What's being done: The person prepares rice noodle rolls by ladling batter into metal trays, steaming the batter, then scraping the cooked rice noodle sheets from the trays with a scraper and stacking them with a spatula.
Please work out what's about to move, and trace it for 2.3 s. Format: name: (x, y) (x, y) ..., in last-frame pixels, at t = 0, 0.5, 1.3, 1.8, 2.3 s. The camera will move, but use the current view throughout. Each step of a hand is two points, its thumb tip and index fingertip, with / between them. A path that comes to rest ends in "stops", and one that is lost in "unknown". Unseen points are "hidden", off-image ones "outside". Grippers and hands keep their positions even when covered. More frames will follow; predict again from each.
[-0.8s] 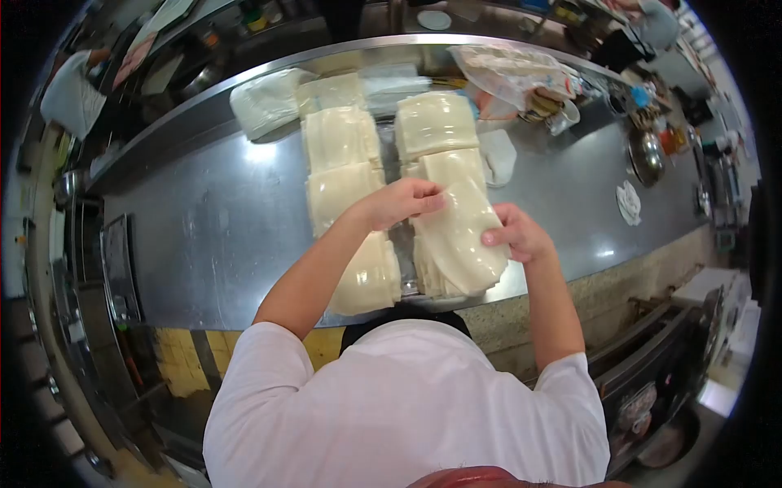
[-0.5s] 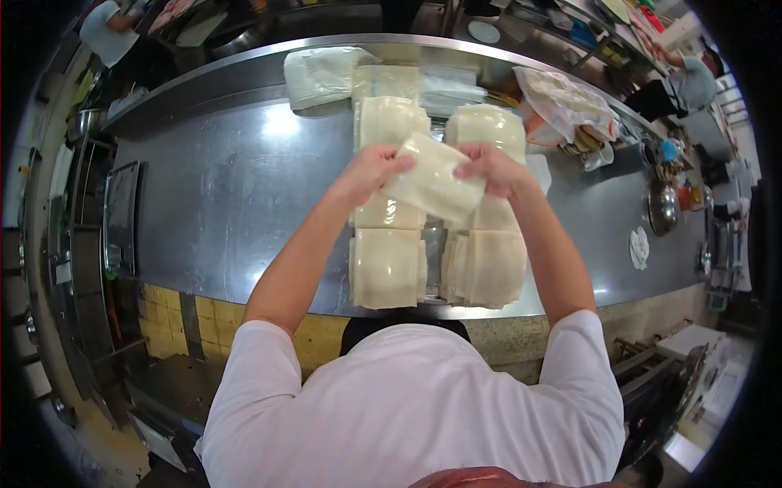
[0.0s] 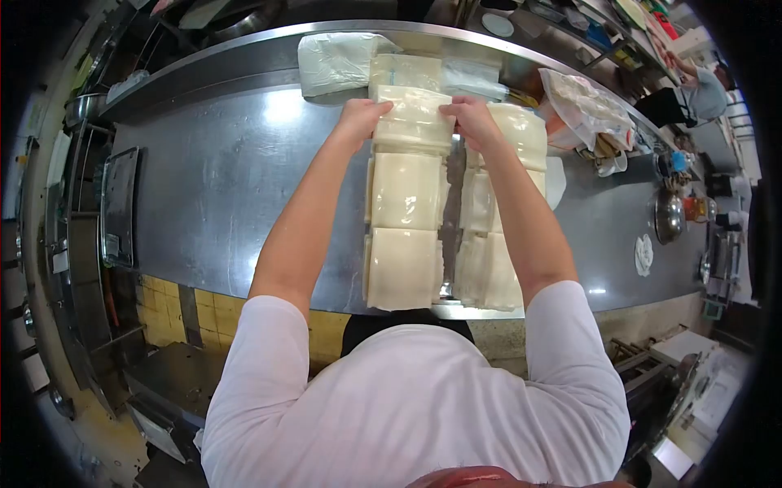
left hand: (392, 105)/(390, 109) (383, 101)/(372, 97) (502, 132)/(494, 137) (497, 131)/(489, 138) (507, 127)/(500, 124)
right hand: (439, 106)/(444, 99) (461, 102)/(469, 92) (542, 142)/(542, 144) (542, 141)/(540, 145) (537, 133)/(538, 132)

